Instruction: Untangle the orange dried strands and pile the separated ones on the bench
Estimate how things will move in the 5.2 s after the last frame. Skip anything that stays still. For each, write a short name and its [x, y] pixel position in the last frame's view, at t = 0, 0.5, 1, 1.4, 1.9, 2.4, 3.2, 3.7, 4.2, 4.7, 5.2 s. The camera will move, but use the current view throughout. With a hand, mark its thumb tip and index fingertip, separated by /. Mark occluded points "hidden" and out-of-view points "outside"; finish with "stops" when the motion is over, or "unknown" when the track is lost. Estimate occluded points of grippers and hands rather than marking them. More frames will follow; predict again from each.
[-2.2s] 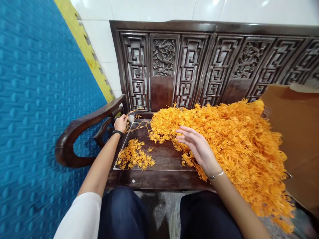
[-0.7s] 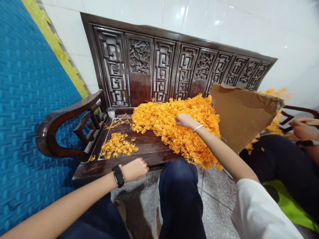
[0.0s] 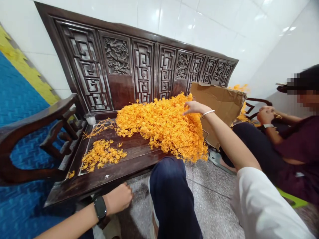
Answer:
long branching orange strand: hidden hidden hidden hidden [147, 114] [152, 78] [130, 82] [102, 86] [87, 132] [89, 133] [101, 140]
short orange sprig: hidden [191, 99] [203, 93] [181, 111] hidden hidden hidden hidden hidden hidden hidden
left hand: [128, 201]/[127, 200] [134, 196]/[133, 192] [133, 194]/[132, 190] [133, 195]/[132, 191] [135, 194]/[133, 191] [136, 190]/[135, 188] [135, 190]/[134, 187] [137, 186]/[139, 166] [70, 138]/[102, 135] [73, 124]/[81, 120] [98, 140]/[93, 120]
right hand: [183, 115]/[183, 109] [190, 104]/[190, 103] [205, 89]/[208, 86] [185, 105]/[187, 103] [148, 114]/[147, 111] [162, 56]/[164, 54] unknown

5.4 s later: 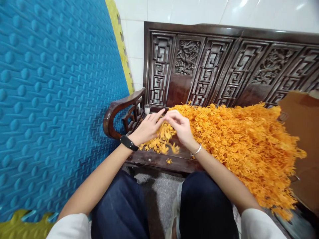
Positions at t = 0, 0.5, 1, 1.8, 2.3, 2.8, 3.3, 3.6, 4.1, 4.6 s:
long branching orange strand: [163, 135] [158, 125] [148, 124] [156, 124] [163, 149] [153, 154] [143, 157] [146, 157] [147, 153] [149, 151]
tiny orange floret: [169, 161] [169, 161] [164, 155] hidden hidden hidden hidden hidden hidden hidden
left hand: [157, 128]/[167, 117] [153, 119]/[156, 115] [147, 111]/[148, 112] [151, 119]/[159, 109] [163, 127]/[156, 137] [168, 133]/[169, 137] [159, 142]/[160, 145] [157, 144]/[158, 144] [160, 137]/[157, 138] [159, 136]/[157, 137]
right hand: [168, 116]/[165, 119] [170, 128]/[171, 132] [165, 161]/[166, 161] [167, 123]/[166, 120] [174, 121]/[175, 119] [166, 134]/[167, 132] [160, 140]/[159, 138] [160, 141]/[159, 139] [163, 133]/[162, 135] [160, 146]/[161, 146]

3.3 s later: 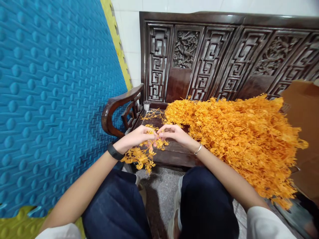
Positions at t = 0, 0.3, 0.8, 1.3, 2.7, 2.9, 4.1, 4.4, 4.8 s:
long branching orange strand: [143, 153] [145, 153] [146, 148] [148, 147] [145, 140] [144, 140] [144, 146] [142, 152] [150, 148]
left hand: [158, 138]/[159, 140] [156, 139]/[158, 139] [159, 133]/[156, 134] [158, 132]/[156, 133] [151, 123]/[149, 124] [151, 123]/[149, 124] [157, 129]/[155, 132] [163, 132]/[161, 133] [163, 127]/[163, 128]
right hand: [159, 135]/[158, 134] [159, 137]/[158, 134] [162, 129]/[161, 131] [159, 141]/[160, 142] [217, 130]/[234, 126] [221, 135]/[235, 138] [156, 128]/[158, 129] [164, 130]/[168, 127] [163, 129]/[165, 129]

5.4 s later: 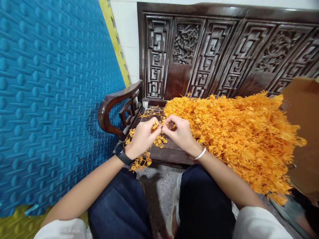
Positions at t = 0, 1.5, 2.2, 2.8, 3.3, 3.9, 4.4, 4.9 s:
long branching orange strand: [141, 150] [148, 149] [148, 139] [150, 139] [154, 139] [153, 143] [155, 142] [142, 144]
left hand: [161, 127]/[160, 131] [154, 115]/[154, 122] [151, 119]/[150, 121] [154, 124]/[154, 112] [162, 125]/[160, 114] [160, 127]/[160, 128] [164, 125]/[163, 127] [164, 127]/[164, 129]
right hand: [164, 127]/[166, 128] [187, 104]/[189, 108] [167, 133]/[167, 133] [165, 129]/[163, 128] [161, 126]/[162, 123] [163, 126]/[167, 123] [164, 124]/[168, 123] [165, 128]/[167, 128]

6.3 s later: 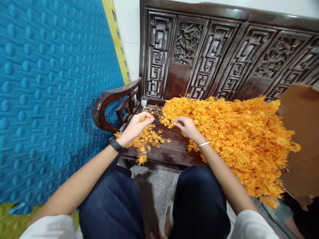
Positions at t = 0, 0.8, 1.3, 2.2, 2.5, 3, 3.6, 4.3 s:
long branching orange strand: [140, 139] [152, 135] [145, 136] [147, 154] [139, 147] [139, 146] [139, 146] [144, 133]
left hand: [155, 120]/[154, 122] [160, 119]/[155, 112] [152, 112]/[148, 114] [165, 138]/[160, 140] [160, 135]/[156, 134] [161, 129]/[155, 130] [159, 128]/[156, 132] [169, 117]/[169, 121]
right hand: [172, 124]/[173, 125] [166, 130]/[167, 132] [168, 127]/[168, 129] [154, 131]/[152, 126] [157, 132]/[160, 128] [158, 127]/[161, 124] [159, 125]/[162, 124] [174, 112]/[176, 113]

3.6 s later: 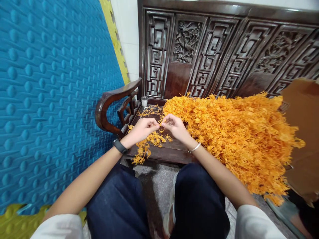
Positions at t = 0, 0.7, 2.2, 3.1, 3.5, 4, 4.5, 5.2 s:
long branching orange strand: [141, 145] [146, 132] [142, 136] [145, 139] [140, 147] [144, 146] [146, 146] [145, 140]
left hand: [161, 127]/[158, 131] [170, 116]/[171, 120] [141, 119]/[143, 116] [151, 120]/[149, 115] [159, 130]/[154, 129] [161, 132]/[159, 134] [161, 131]/[159, 134] [152, 123]/[150, 125]
right hand: [160, 124]/[164, 124] [175, 111]/[177, 111] [165, 134]/[163, 131] [154, 128]/[154, 124] [156, 127]/[158, 126] [158, 129]/[160, 130] [161, 127]/[164, 129] [172, 128]/[175, 125]

